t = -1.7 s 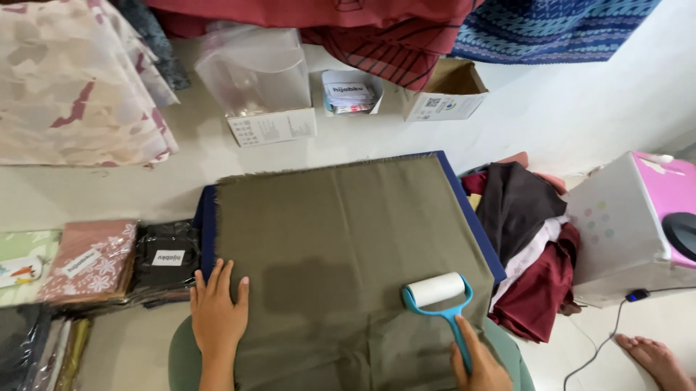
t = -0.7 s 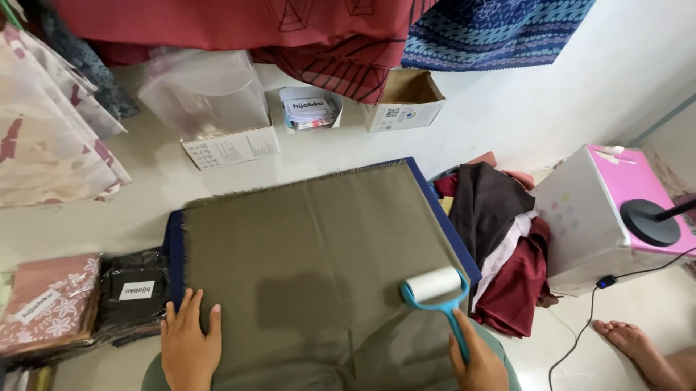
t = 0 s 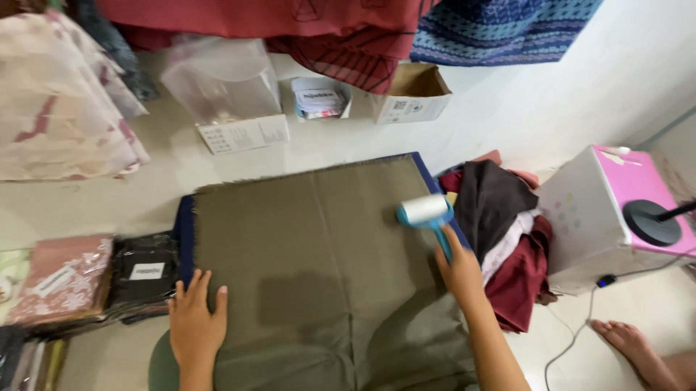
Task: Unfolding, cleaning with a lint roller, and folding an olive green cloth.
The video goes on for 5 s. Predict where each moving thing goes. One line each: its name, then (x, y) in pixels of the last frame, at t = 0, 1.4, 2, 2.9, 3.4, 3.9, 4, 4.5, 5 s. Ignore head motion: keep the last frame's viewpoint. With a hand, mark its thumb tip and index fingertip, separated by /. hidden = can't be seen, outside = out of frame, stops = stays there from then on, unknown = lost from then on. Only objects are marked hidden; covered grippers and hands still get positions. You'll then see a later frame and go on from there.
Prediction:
olive green cloth: (332, 280) (332, 280) (333, 291) (338, 294) (316, 244) (312, 240) (314, 238) (322, 248) (322, 248)
blue-handled lint roller: (430, 220) (417, 93) stops
left hand: (223, 293)/(205, 276) (215, 293)/(205, 281) (207, 360)/(199, 355) (167, 304)/(172, 295) (181, 186)/(173, 190) (195, 198)/(179, 191) (210, 189)/(193, 176) (222, 201)/(207, 191) (231, 268)/(211, 244)
right hand: (440, 252)/(444, 228) (479, 100)/(473, 95) (471, 271)/(466, 270) (489, 217)/(486, 222) (413, 141)/(418, 146) (400, 162)/(408, 157) (386, 160)/(390, 155) (416, 173)/(423, 162) (430, 227)/(441, 206)

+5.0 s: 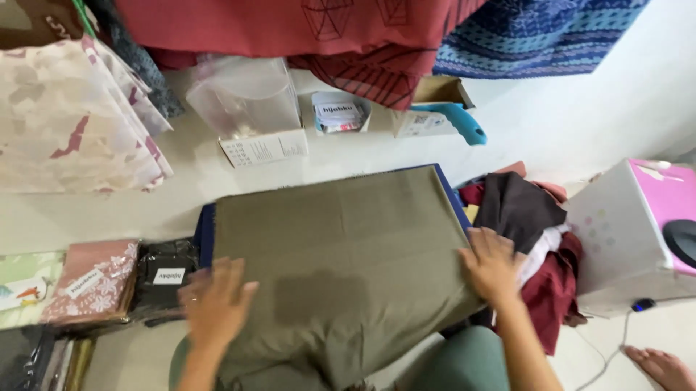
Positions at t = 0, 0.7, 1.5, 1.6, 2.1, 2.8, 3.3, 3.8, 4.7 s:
blue-handled lint roller: (452, 115) (452, 115) (457, 94) (475, 87) (287, 276) (355, 335) (310, 194) (405, 320) (433, 319)
left hand: (254, 287)/(237, 262) (227, 344)/(211, 334) (224, 293)/(221, 279) (209, 301)/(213, 283) (185, 307)/(199, 285) (258, 298)/(235, 276) stops
right hand: (459, 255)/(471, 233) (498, 295)/(510, 290) (471, 112)/(477, 93) (485, 135)/(495, 108) (303, 298)/(293, 280) (378, 368)/(366, 337) (314, 216)/(316, 197) (419, 358)/(417, 324) (448, 358)/(448, 325)

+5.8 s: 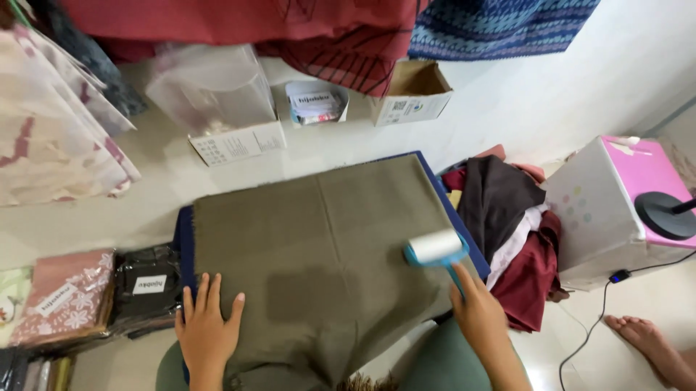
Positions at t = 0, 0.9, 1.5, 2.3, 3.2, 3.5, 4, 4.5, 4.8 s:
olive green cloth: (321, 272) (321, 272) (321, 272) (341, 270) (349, 275) (349, 278) (351, 280) (339, 256) (331, 253)
blue-handled lint roller: (442, 257) (469, 303) (439, 84) (437, 99) stops
left hand: (242, 300)/(215, 279) (240, 296)/(214, 276) (243, 289)/(216, 269) (198, 352)/(198, 361) (226, 368)/(221, 369) (239, 371)/(227, 364) (202, 339)/(203, 326) (175, 192)/(165, 193) (209, 210)/(202, 213)
right hand: (453, 291)/(456, 263) (484, 343)/(489, 312) (453, 104)/(453, 83) (483, 283)/(484, 275) (485, 277)/(482, 278) (482, 276)/(479, 277) (502, 241)/(500, 243) (448, 133)/(452, 136) (419, 162)/(424, 166)

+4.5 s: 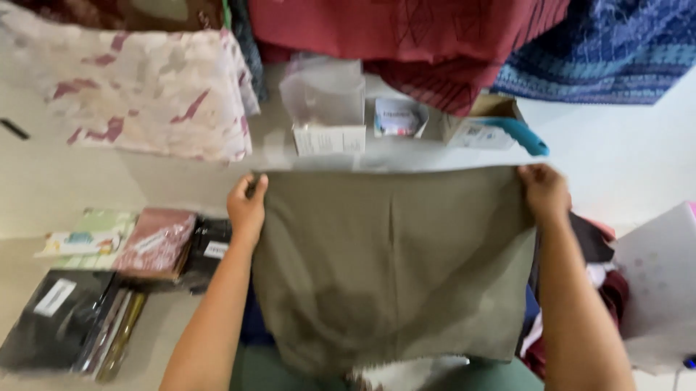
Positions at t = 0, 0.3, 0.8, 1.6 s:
olive green cloth: (391, 266) (380, 264) (377, 247) (382, 267)
left hand: (265, 179)/(255, 179) (282, 202)/(275, 204) (294, 200)/(286, 182) (330, 267)/(322, 240)
right hand: (522, 170)/(525, 173) (484, 194)/(489, 199) (453, 195)/(461, 195) (442, 271)/(446, 244)

